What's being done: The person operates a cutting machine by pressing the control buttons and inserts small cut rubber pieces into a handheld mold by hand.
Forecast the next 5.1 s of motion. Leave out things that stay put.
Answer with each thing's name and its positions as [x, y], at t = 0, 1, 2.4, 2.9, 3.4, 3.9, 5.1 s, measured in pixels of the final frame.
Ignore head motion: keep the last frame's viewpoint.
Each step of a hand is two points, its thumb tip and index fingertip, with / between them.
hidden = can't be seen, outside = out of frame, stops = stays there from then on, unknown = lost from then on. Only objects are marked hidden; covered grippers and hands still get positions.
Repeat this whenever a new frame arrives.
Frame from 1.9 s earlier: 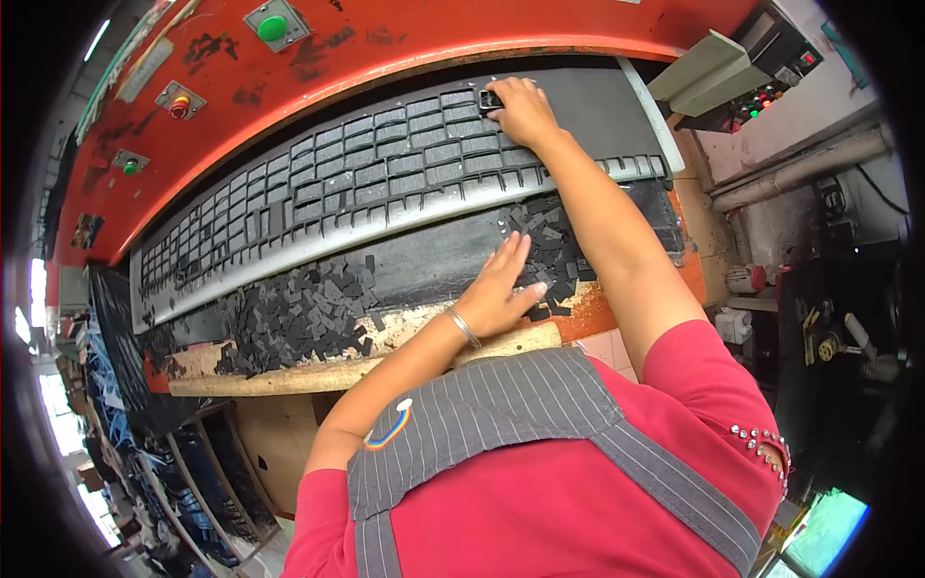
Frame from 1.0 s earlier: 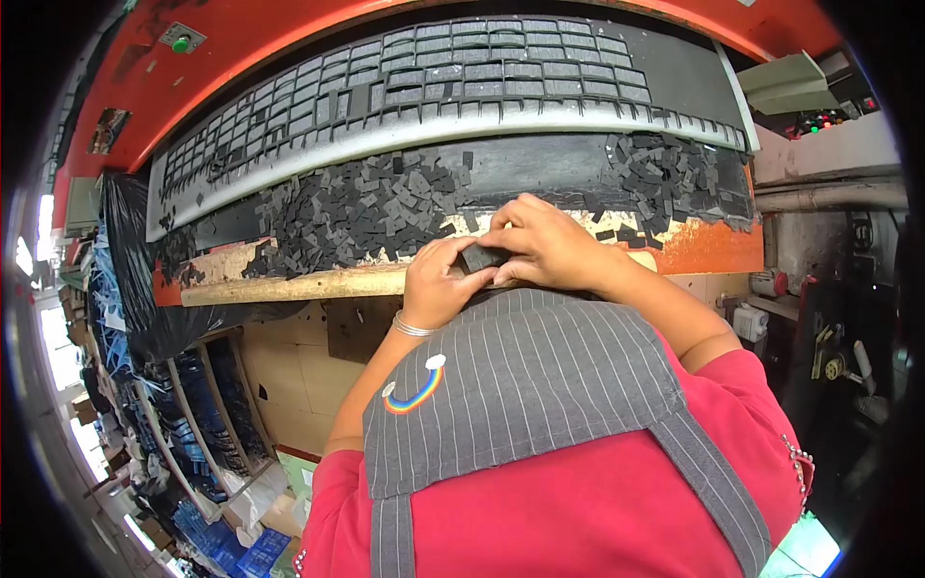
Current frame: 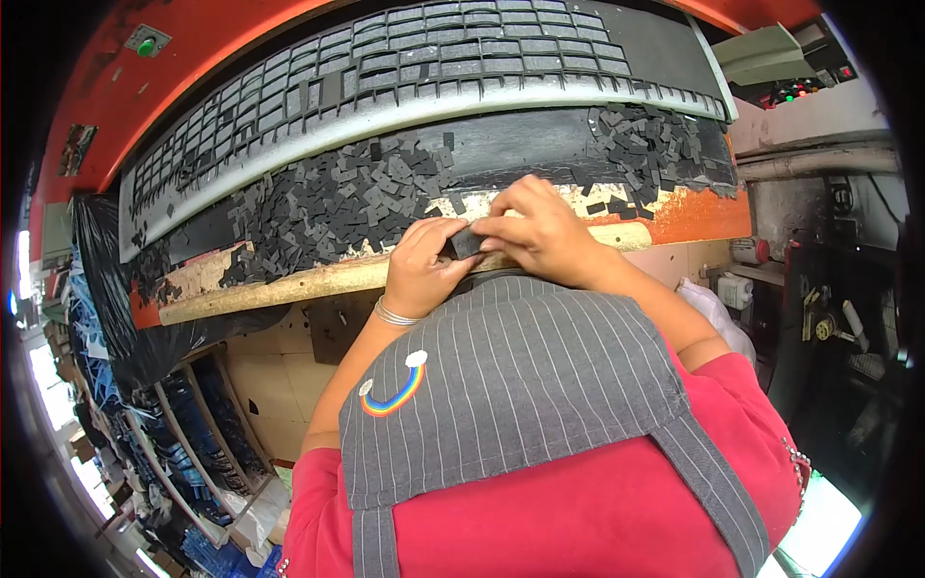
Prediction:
small black rectangular cutting mold: [470, 243] [456, 243] [462, 237] [467, 234] [462, 240] [461, 238] [398, 247]
left hand: [477, 255]/[463, 222] [468, 253]/[457, 222] [470, 252]/[455, 222] [470, 252]/[454, 222] [471, 253]/[457, 223] [470, 251]/[455, 221] [405, 261]/[380, 237]
right hand: [494, 240]/[484, 221] [475, 245]/[471, 234] [483, 239]/[478, 222] [495, 218]/[494, 208] [480, 235]/[480, 225] [480, 240]/[473, 226] [451, 210]/[451, 194]

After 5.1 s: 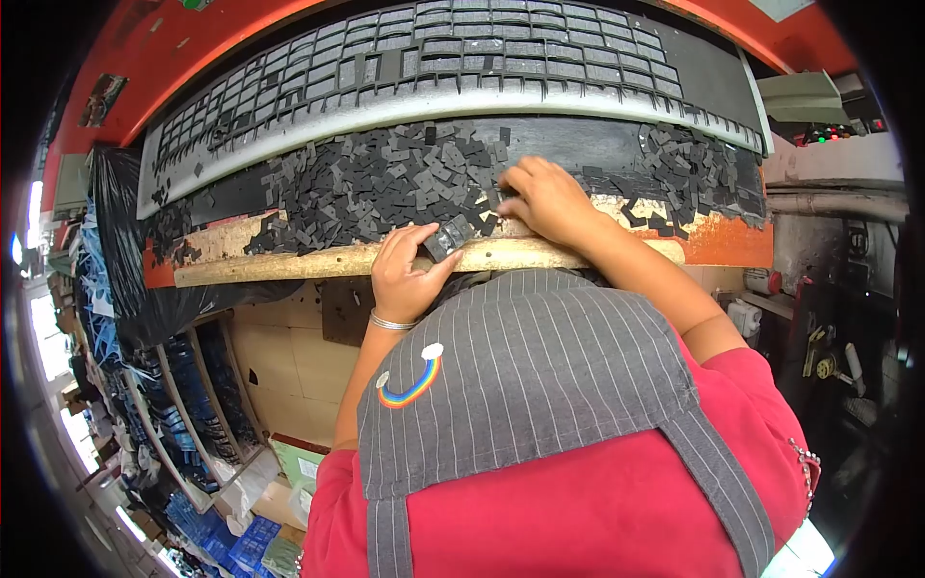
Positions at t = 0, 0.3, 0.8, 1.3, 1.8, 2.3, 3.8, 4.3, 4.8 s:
small black rectangular cutting mold: [449, 237] [446, 239] [449, 237] [451, 239] [447, 239] [450, 239] [447, 240] [437, 249] [432, 250]
right hand: [506, 207]/[506, 191] [472, 238]/[466, 221] [473, 220]/[476, 204] [469, 226]/[467, 219] [470, 232]/[466, 219] [470, 229]/[468, 222] [454, 221]/[458, 211] [446, 243]/[446, 237] [446, 252]/[440, 243]

